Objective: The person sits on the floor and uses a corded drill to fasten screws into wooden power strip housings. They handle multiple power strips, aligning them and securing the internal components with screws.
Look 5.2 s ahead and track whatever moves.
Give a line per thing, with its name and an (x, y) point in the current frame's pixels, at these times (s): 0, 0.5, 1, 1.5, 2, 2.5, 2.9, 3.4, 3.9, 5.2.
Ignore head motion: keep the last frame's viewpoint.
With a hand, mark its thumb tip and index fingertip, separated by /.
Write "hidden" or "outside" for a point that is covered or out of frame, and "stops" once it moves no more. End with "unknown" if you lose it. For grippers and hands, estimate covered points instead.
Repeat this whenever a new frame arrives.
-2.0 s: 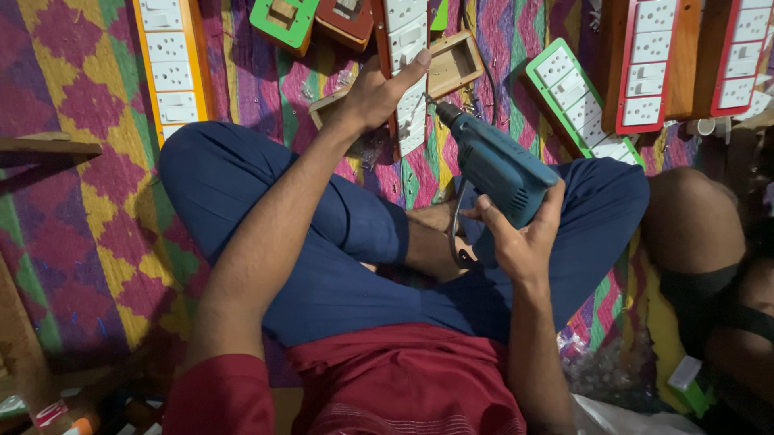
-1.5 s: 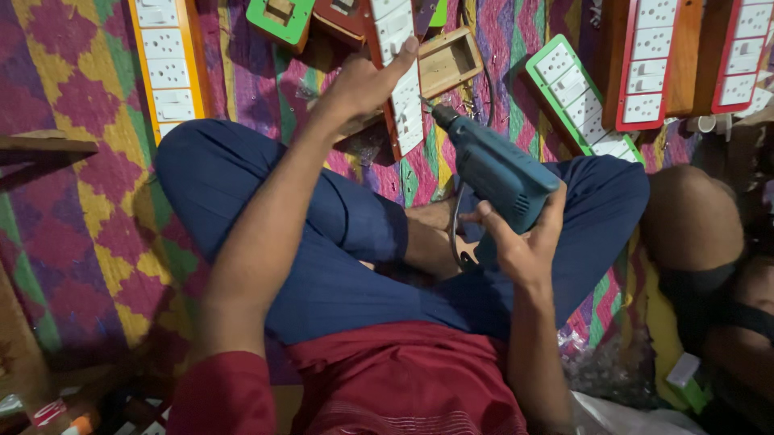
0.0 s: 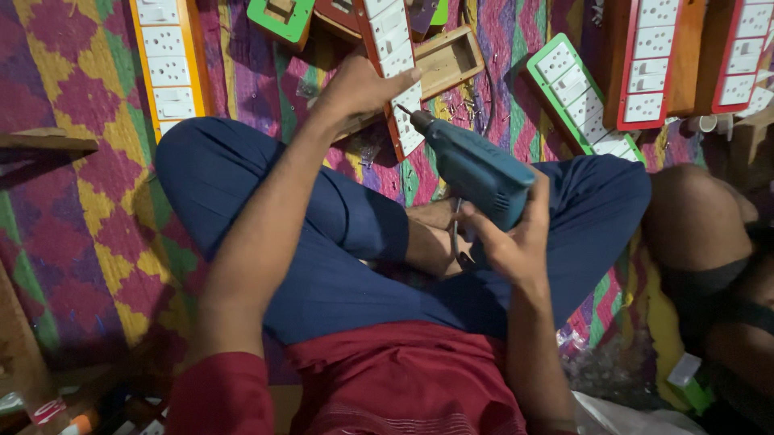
teal corded drill: (481, 172) (485, 176) (493, 179) (493, 178) (492, 175) (479, 173) (483, 172) (496, 171) (495, 172) (542, 170)
long red panel with white sockets and switches: (392, 51) (394, 55) (394, 56) (393, 57) (394, 58) (392, 61) (395, 62) (404, 61) (406, 65) (483, 111)
left hand: (414, 76)/(404, 62) (413, 104)/(405, 85) (407, 116)/(402, 86) (409, 114)/(404, 85) (410, 108)/(404, 83) (410, 102)/(406, 88) (414, 102)/(408, 95) (415, 102)/(410, 94) (409, 112)/(406, 101) (462, 159)/(470, 142)
right hand: (465, 206)/(505, 168) (476, 209)/(507, 178) (480, 209)/(512, 180) (482, 208)/(514, 179) (483, 204)/(514, 176) (466, 202)/(502, 162) (467, 201)/(504, 162) (486, 196)/(515, 167) (488, 192)/(511, 167) (482, 150)/(472, 142)

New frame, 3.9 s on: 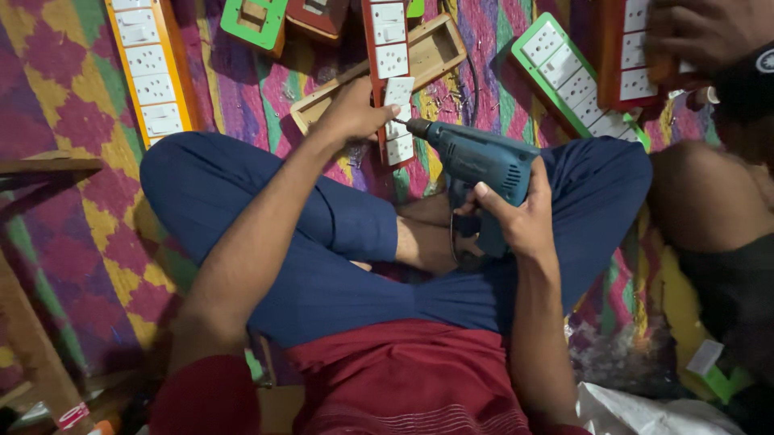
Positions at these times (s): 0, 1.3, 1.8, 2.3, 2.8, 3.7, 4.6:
teal corded drill: (484, 163) (529, 157) stops
long red panel with white sockets and switches: (389, 60) (466, 102) (477, 88) (343, 41) (318, 32) (296, 16) (356, 28)
left hand: (396, 109)/(393, 97) (446, 153)/(454, 135) (446, 115)/(445, 112) (314, 16)/(342, 29) outside/(304, 18) outside (337, 42)/(371, 34)
right hand: (478, 185)/(501, 157) (469, 142)/(459, 135) (476, 139)/(481, 117) (427, 51)/(421, 54) (373, 107)/(382, 99) (350, 89)/(356, 97) (379, 66)/(378, 51)

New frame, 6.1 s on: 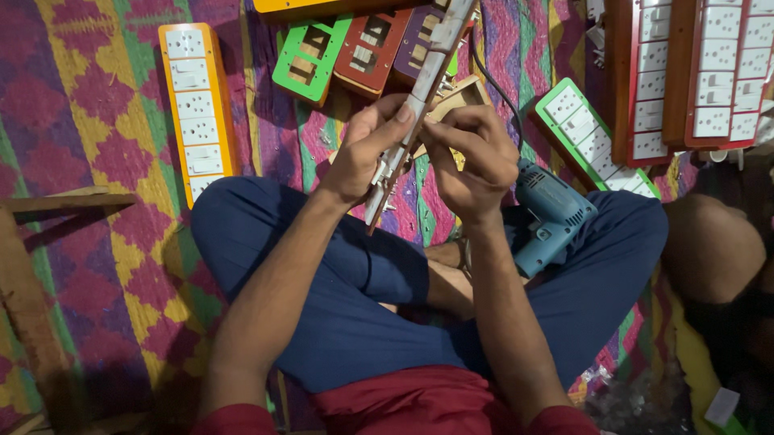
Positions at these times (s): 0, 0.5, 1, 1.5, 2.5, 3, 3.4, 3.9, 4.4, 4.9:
long red panel with white sockets and switches: (420, 99) (406, 89) (408, 81) (419, 84) (408, 88) (385, 91) (358, 92) (299, 78) (298, 79) (307, 83)
left hand: (406, 112)/(428, 111) (395, 97)/(416, 103) (397, 98)/(411, 101) (402, 107)/(412, 118) (400, 102)/(403, 104) (335, 84)/(426, 100) (307, 114)/(418, 91) (237, 95)/(338, 59) (246, 90)/(347, 49) (253, 93)/(363, 52)
right hand: (425, 132)/(431, 119) (425, 141)/(422, 95) (416, 153)/(421, 91) (428, 158)/(426, 109) (439, 155)/(429, 93) (423, 135)/(424, 113) (382, 161)/(391, 135) (391, 150)/(397, 141) (350, 163)/(351, 132) (333, 172)/(326, 138)

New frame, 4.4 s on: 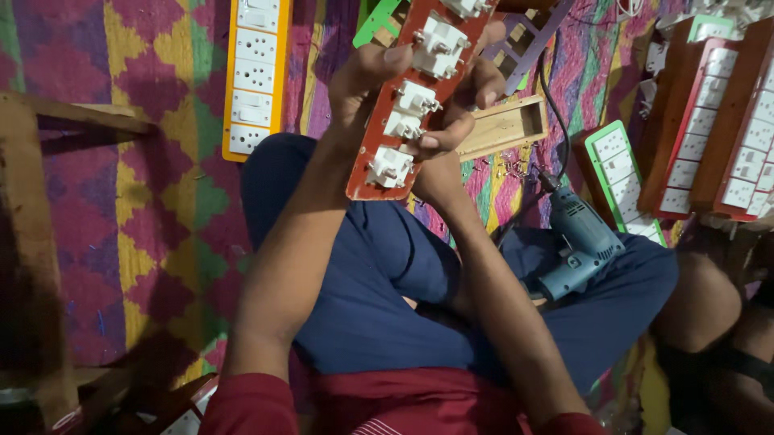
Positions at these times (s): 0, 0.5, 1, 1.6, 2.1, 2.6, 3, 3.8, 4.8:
long red panel with white sockets and switches: (435, 54) (440, 61) (447, 69) (485, 106) (497, 86) (495, 89) (501, 79) (490, 74) (485, 63)
left hand: (388, 51)/(489, 38) (391, 56)/(497, 45) (411, 73)/(515, 67) (452, 120)/(494, 120) (448, 128)/(478, 126) (446, 124)/(484, 118) (446, 110)/(502, 112) (430, 100)/(513, 94) (456, 83)/(511, 93)
right hand: (393, 150)/(403, 119) (385, 155)/(386, 119) (465, 132)/(462, 124) (513, 135)/(520, 136) (498, 139)/(506, 134) (499, 143)/(507, 137) (509, 159)/(520, 120) (520, 154)/(486, 136) (442, 149)/(438, 138)

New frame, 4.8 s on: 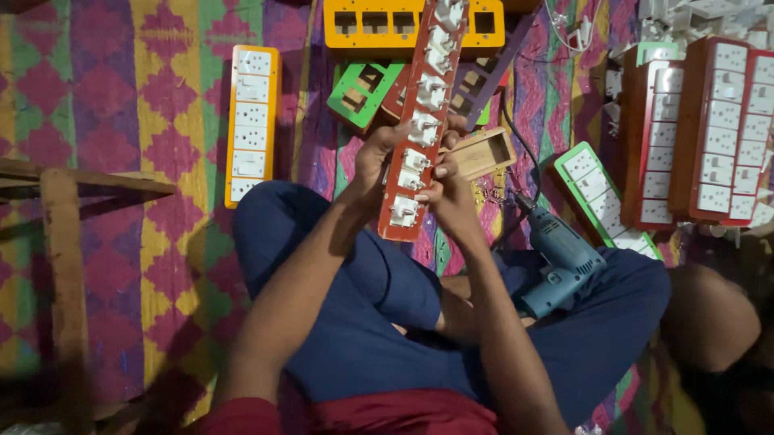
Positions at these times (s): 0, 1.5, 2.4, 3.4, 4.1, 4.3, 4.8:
long red panel with white sockets and switches: (427, 106) (400, 99) (444, 96) (444, 101) (431, 105) (412, 107) (377, 120)
left hand: (403, 125)/(457, 128) (396, 113)/(398, 112) (462, 152)/(433, 100) (461, 159)/(444, 107) (451, 156)/(432, 122) (419, 134)/(418, 103) (363, 100)/(386, 101)
right hand: (420, 183)/(418, 174) (426, 211)/(426, 182) (469, 203)/(452, 187) (463, 201)/(484, 161) (442, 219)/(469, 162) (483, 196)/(491, 161) (455, 206)/(457, 203)

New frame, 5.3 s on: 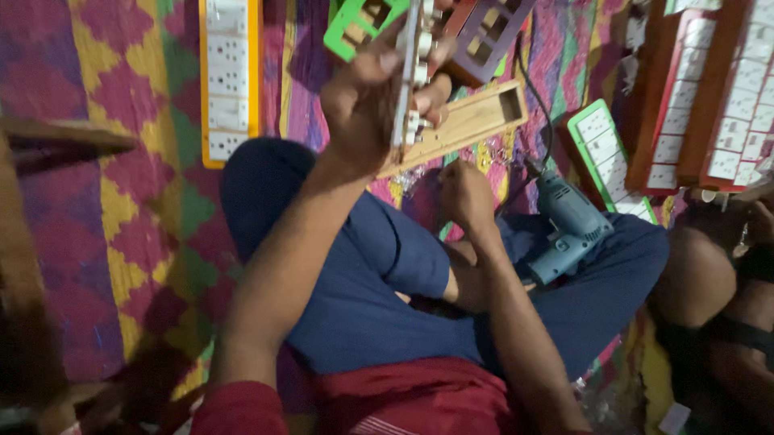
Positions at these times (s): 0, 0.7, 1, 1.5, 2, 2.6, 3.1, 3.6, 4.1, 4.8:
long red panel with white sockets and switches: (409, 54) (503, 86) (512, 96) (515, 98) (510, 94) (512, 95) (512, 98) (507, 95) stops
left hand: (382, 56)/(438, 17) (471, 142)/(498, 91) (479, 157)/(502, 102) (483, 159)/(501, 100) (480, 156)/(498, 100) (481, 154)/(499, 99) (478, 155)/(497, 102) (476, 152)/(492, 96) stops
right hand: (446, 175)/(447, 172) (508, 173)/(516, 167) (504, 178)/(512, 165) (504, 177)/(513, 162) (500, 169)/(505, 161) (504, 169)/(509, 159) (502, 171)/(509, 164) (500, 169)/(502, 162) (505, 165)/(511, 155) (501, 169)/(511, 154)

